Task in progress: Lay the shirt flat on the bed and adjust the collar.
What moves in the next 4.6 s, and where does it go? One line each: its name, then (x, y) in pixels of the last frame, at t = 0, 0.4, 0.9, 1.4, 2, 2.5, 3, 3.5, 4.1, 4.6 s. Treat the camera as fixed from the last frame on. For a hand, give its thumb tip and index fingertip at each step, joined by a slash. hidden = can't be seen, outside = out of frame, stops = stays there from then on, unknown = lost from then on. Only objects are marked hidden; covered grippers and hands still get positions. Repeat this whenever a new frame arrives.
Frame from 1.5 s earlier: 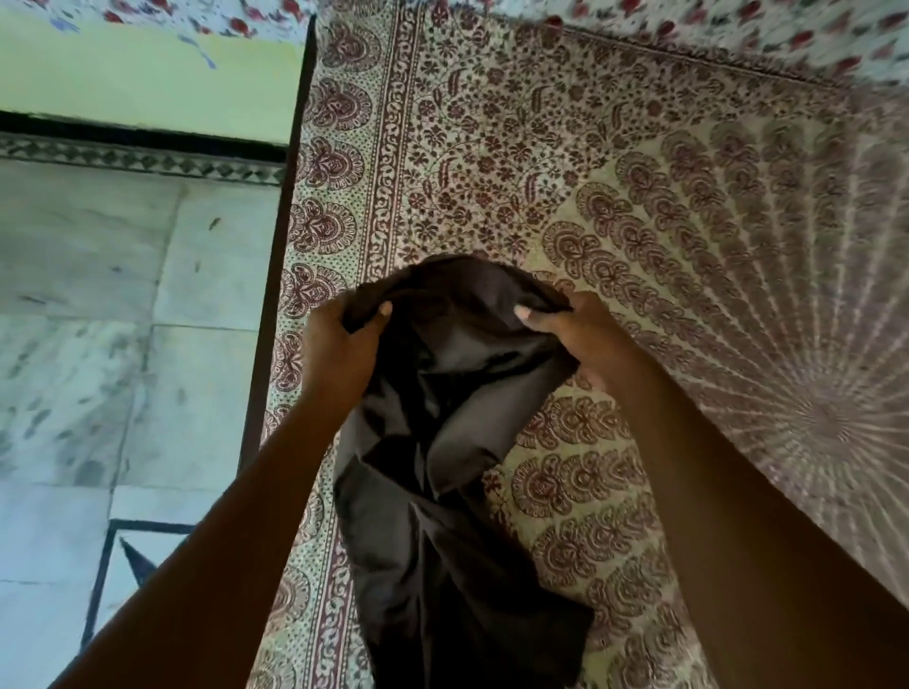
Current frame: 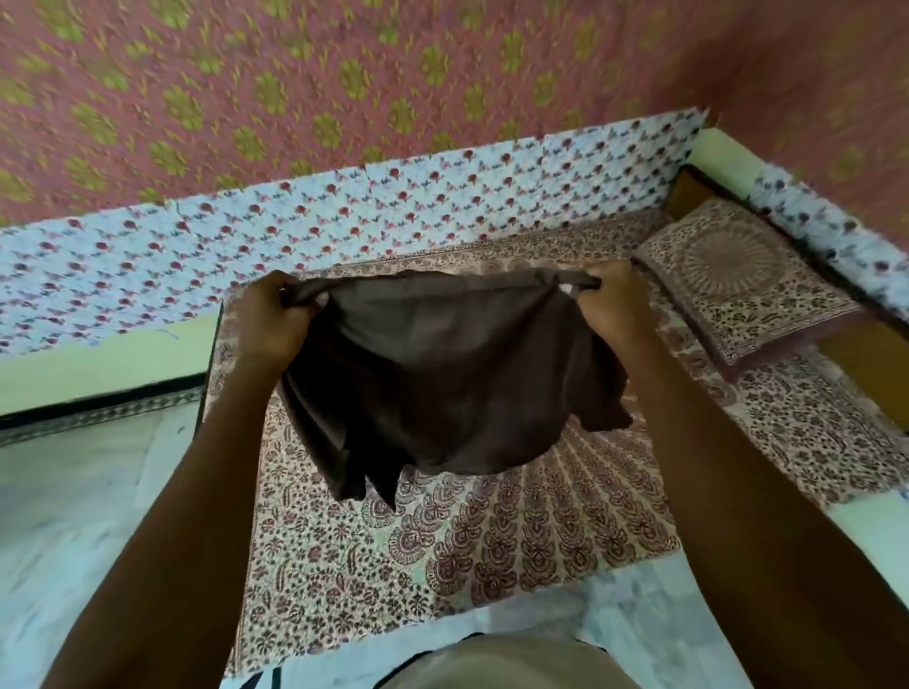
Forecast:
dark brown long-sleeved shirt: (447, 372) (457, 374) (470, 391) (485, 379) (464, 375) (458, 379) (460, 369) (459, 377) (452, 384) (452, 389)
left hand: (325, 297)/(306, 298) (334, 299)/(314, 324) (375, 304)/(368, 311) (401, 338)/(400, 330) (393, 331)/(388, 319) (414, 320)/(415, 316) (429, 319)/(424, 317) (426, 328)/(421, 323) (390, 334)/(379, 328) (409, 355)/(406, 334)
right hand: (577, 293)/(582, 306) (633, 304)/(620, 286) (614, 282)/(620, 277) (543, 308)/(552, 301) (508, 304)/(514, 290) (481, 307)/(481, 304) (463, 316)/(471, 319) (466, 333)/(466, 322) (457, 330)/(456, 317) (444, 353)/(445, 337)

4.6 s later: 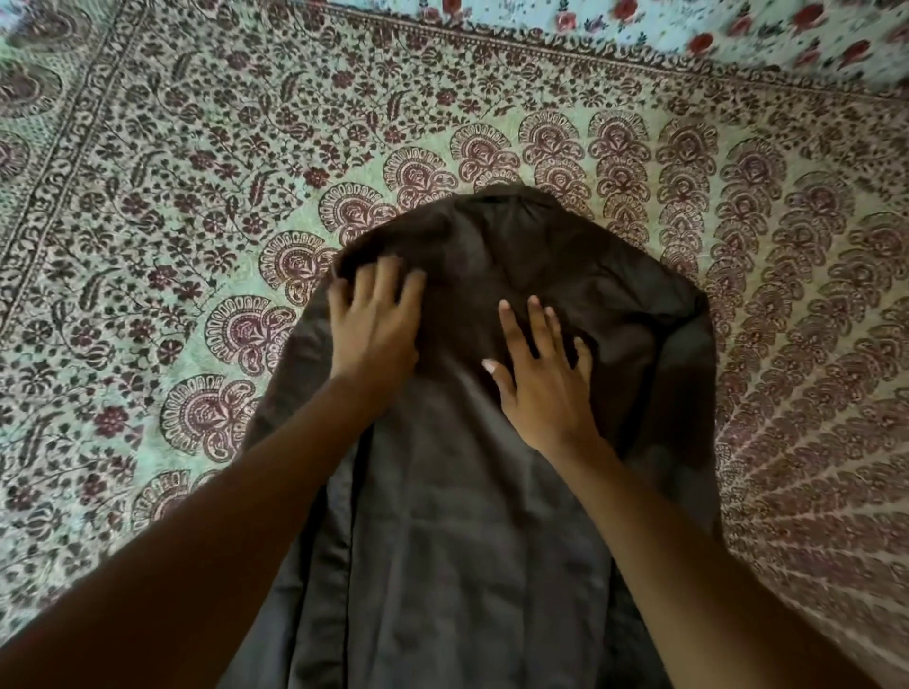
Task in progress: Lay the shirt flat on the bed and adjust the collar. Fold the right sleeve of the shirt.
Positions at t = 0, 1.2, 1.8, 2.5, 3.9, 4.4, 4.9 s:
dark brown long-sleeved shirt: (476, 476) (503, 412) (492, 447) (487, 499) (657, 514) (678, 451) (792, 403)
left hand: (401, 334)/(410, 273) (513, 211)/(497, 176) (525, 337)/(515, 284) (605, 496)/(622, 400) outside outside outside
right hand: (492, 360)/(509, 312) (587, 240)/(598, 231) (569, 310)/(592, 270) (750, 478)/(754, 466) outside outside outside

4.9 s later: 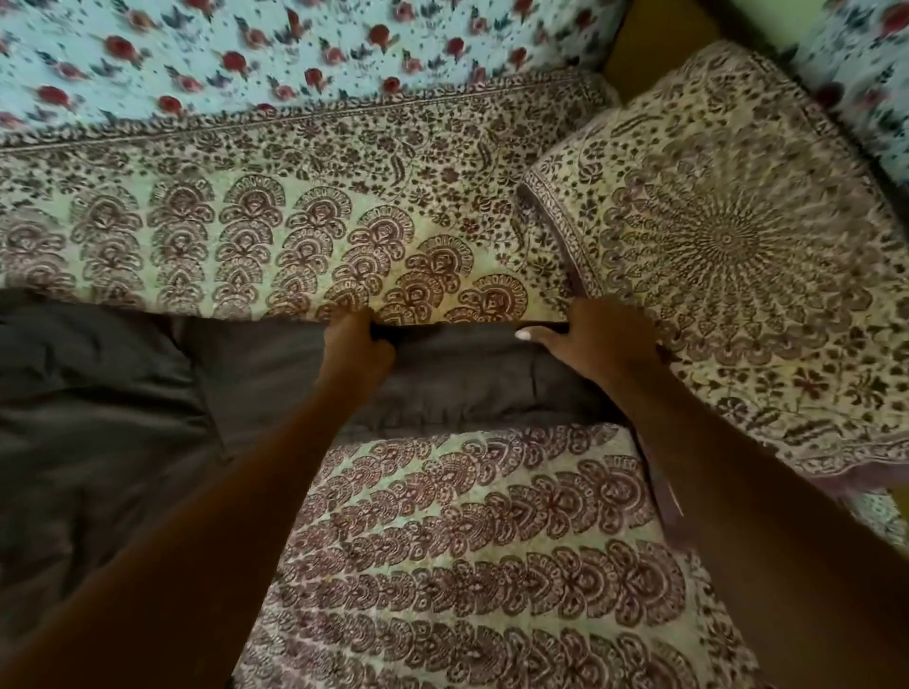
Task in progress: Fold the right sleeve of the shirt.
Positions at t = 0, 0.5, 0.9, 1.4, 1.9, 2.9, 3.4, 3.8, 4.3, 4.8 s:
dark brown long-sleeved shirt: (99, 469) (154, 470) (140, 478) outside outside (12, 554) (107, 475) (173, 475) (177, 486) (168, 503)
left hand: (373, 346)/(375, 335) (435, 376)/(409, 343) (387, 368)/(380, 329) (179, 408)/(156, 369) (180, 406)/(139, 366) (237, 407)/(232, 365) (363, 407)/(363, 363) (443, 410)/(433, 363) (462, 409)/(448, 361) (431, 399)/(422, 355)
right hand: (518, 332)/(582, 335) (555, 336)/(548, 301) (505, 366)/(528, 337) (189, 402)/(195, 349) (316, 367)/(359, 330) (316, 361)/(337, 328) (442, 361)/(474, 331) (567, 403)/(576, 368) unknown

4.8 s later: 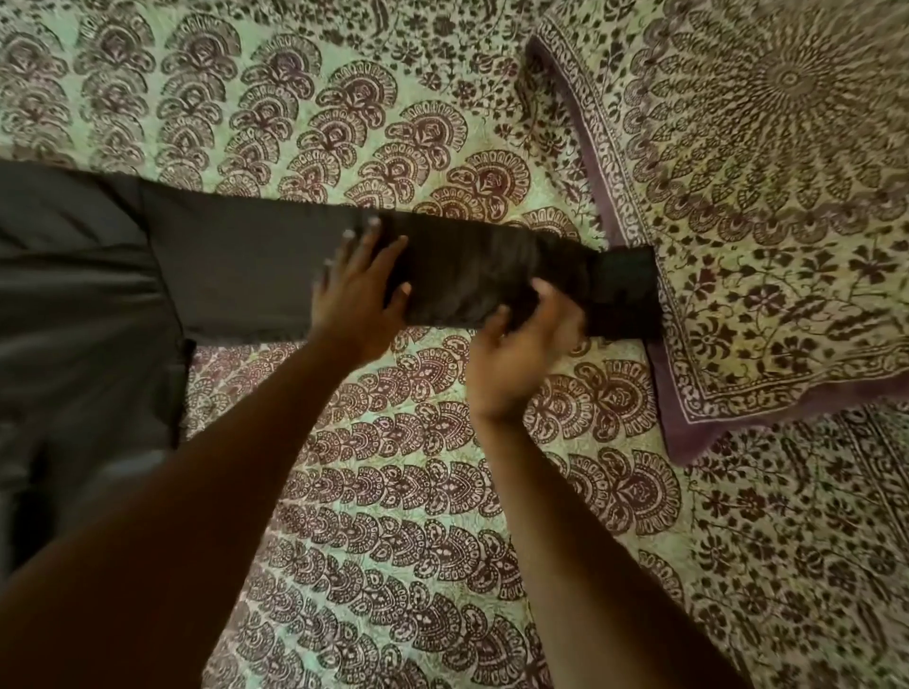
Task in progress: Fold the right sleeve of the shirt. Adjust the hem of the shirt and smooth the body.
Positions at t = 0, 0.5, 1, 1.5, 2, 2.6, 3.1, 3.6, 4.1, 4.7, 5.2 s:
dark brown long-sleeved shirt: (85, 369) (41, 361) (106, 348) (4, 396) outside outside outside outside outside outside outside
left hand: (410, 287)/(401, 236) (369, 296)/(317, 240) (409, 302)/(363, 242) (351, 310)/(334, 251) (95, 390)/(117, 347) (20, 488)/(18, 418) (20, 600)/(4, 527) outside outside outside outside
right hand: (513, 313)/(542, 289) (506, 298)/(545, 261) (520, 310)/(545, 260) (408, 309)/(431, 260) (227, 296)/(263, 245) (141, 458)/(190, 417) (156, 643)/(178, 641) outside outside outside outside

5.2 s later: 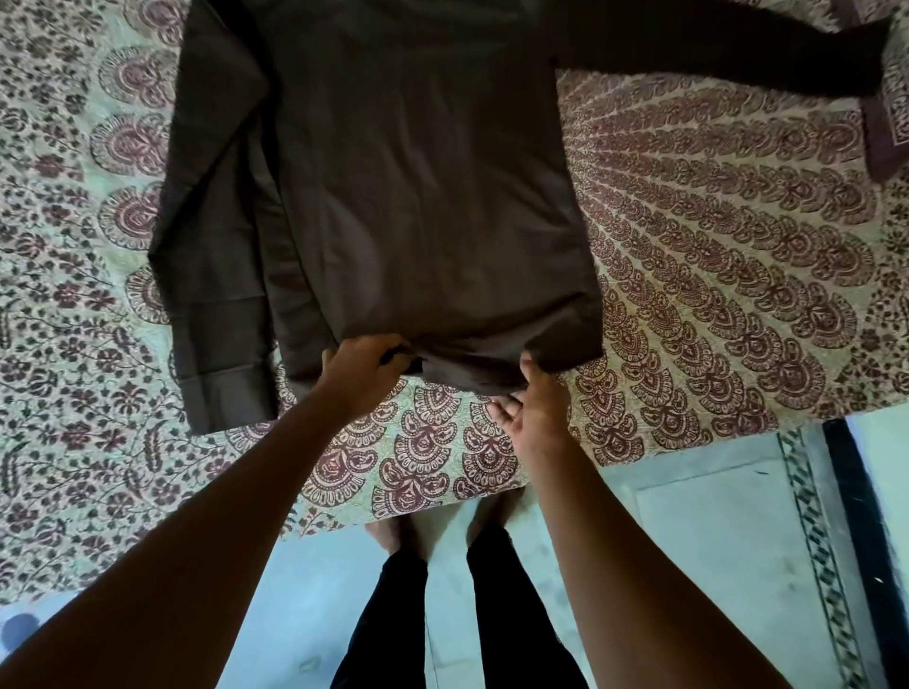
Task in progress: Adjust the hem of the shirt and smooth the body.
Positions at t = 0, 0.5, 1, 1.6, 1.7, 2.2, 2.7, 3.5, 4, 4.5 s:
dark brown long-sleeved shirt: (412, 163) (408, 167) (410, 177) (407, 179) (406, 179) (406, 185) (400, 187) (396, 190) (396, 186) (404, 172)
left hand: (405, 349)/(412, 348) (399, 386)/(376, 399) (393, 380)/(390, 386) (316, 394)/(280, 405) (317, 392)/(291, 396) (333, 403)/(292, 380) (249, 419)/(222, 421) (382, 355)/(357, 292) (328, 357)/(281, 329) (369, 305)/(343, 255)
right hand: (516, 356)/(510, 372) (463, 380)/(471, 377) (472, 403)/(469, 404) (477, 370)/(508, 352) (505, 355)/(541, 343) (539, 349)/(572, 328) (590, 363)/(587, 351) (449, 348)/(498, 315) (514, 343)/(561, 312) (449, 267)/(473, 233)

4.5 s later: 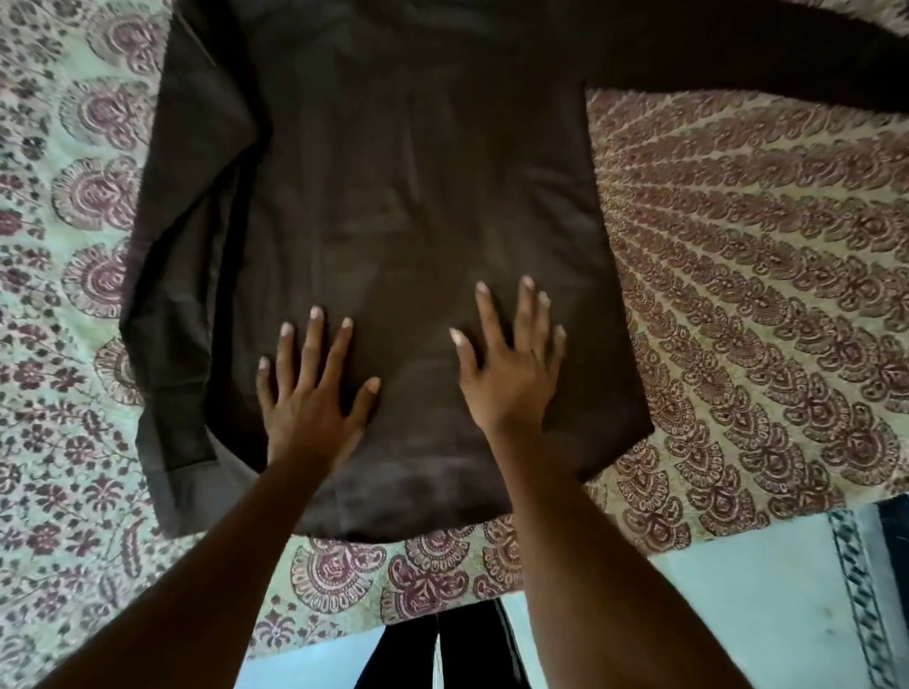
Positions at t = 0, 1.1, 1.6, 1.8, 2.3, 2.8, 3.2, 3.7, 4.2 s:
dark brown long-sleeved shirt: (412, 227) (409, 203) (412, 193) (408, 205) (418, 215) (407, 243) (399, 268) (397, 259) (412, 229)
left hand: (374, 381)/(343, 324) (318, 190)/(297, 151) (379, 304)/(377, 255) (386, 336)/(381, 275) (359, 392)/(357, 337) (372, 402)/(356, 355) (347, 422)/(326, 375) (352, 452)/(325, 411) (390, 232)/(368, 197)
right hand: (465, 334)/(492, 292) (546, 304)/(591, 275) (450, 319)/(483, 281) (556, 413)/(615, 403) (435, 411)/(470, 367) (407, 415)/(428, 367) (529, 438)/(572, 403) (524, 412)/(579, 382) (500, 280)/(527, 239)

